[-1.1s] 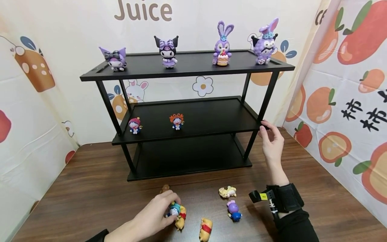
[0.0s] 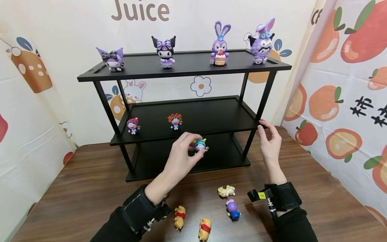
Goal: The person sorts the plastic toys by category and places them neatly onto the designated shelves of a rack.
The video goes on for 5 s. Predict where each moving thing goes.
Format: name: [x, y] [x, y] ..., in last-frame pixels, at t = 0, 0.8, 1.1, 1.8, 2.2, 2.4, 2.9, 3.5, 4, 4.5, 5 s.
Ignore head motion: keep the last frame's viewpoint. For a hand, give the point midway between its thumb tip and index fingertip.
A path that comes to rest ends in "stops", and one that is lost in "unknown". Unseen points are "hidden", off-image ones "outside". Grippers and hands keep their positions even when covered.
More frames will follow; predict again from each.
small figurine with teal hat: [200, 146] [215, 118] stops
left hand: [204, 146] [219, 116] [221, 115] [221, 114] [220, 114] [217, 114] [188, 122] [118, 128] [108, 132] [112, 134] [112, 133]

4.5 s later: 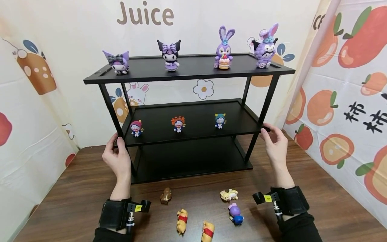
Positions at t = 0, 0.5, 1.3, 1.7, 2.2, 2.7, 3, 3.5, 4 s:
small blue figurine with purple hat: [236, 214] [236, 214] [236, 214] [236, 214] [235, 214] [235, 212] [231, 207] [231, 211] [231, 211]
right hand: [265, 127] [270, 129] [236, 182] [230, 206] [231, 215] [231, 213] [227, 209] [231, 213] [227, 209]

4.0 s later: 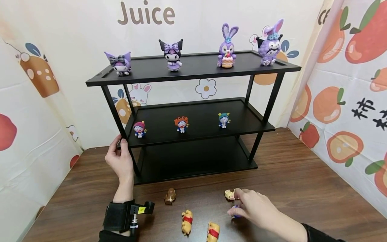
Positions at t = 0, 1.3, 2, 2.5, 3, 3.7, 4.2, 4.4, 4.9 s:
small blue figurine with purple hat: [236, 212] [233, 210] [234, 209] [240, 194] [255, 154] [258, 120] [257, 117] stops
right hand: [232, 210] [236, 211] [233, 213] [240, 195] [256, 155] [258, 119] [256, 116] stops

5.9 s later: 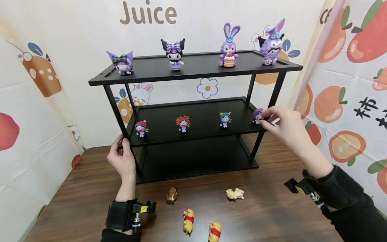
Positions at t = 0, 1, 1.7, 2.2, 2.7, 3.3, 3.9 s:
cream-yellow animal figurine: [235, 194] [235, 194] [228, 196] [228, 190] [228, 184] [235, 187] [235, 187]
right hand: [263, 119] [231, 192] [231, 198] [229, 195] [232, 192] [235, 186] [236, 188]

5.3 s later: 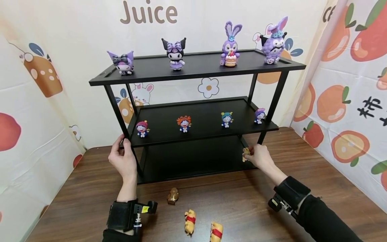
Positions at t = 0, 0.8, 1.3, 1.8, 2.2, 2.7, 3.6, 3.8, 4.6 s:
Winnie the Pooh figurine: [216, 233] [216, 233] [216, 233] [216, 233] [216, 233] [216, 233] [216, 236] [215, 237] [218, 212]
right hand: [248, 155] [247, 156] [247, 155] [251, 152] [241, 165] [220, 204] [213, 241] [212, 241] [217, 216]

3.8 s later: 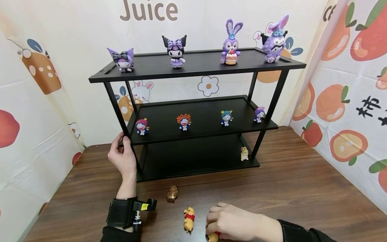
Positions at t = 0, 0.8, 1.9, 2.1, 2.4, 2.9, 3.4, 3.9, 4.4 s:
Winnie the Pooh figurine: [214, 235] [217, 210] [219, 204] [219, 203] [219, 202] [218, 201] [218, 200] [221, 183] [223, 163]
right hand: [211, 239] [217, 214] [219, 206] [219, 206] [218, 204] [216, 202] [218, 201] [221, 183] [224, 162]

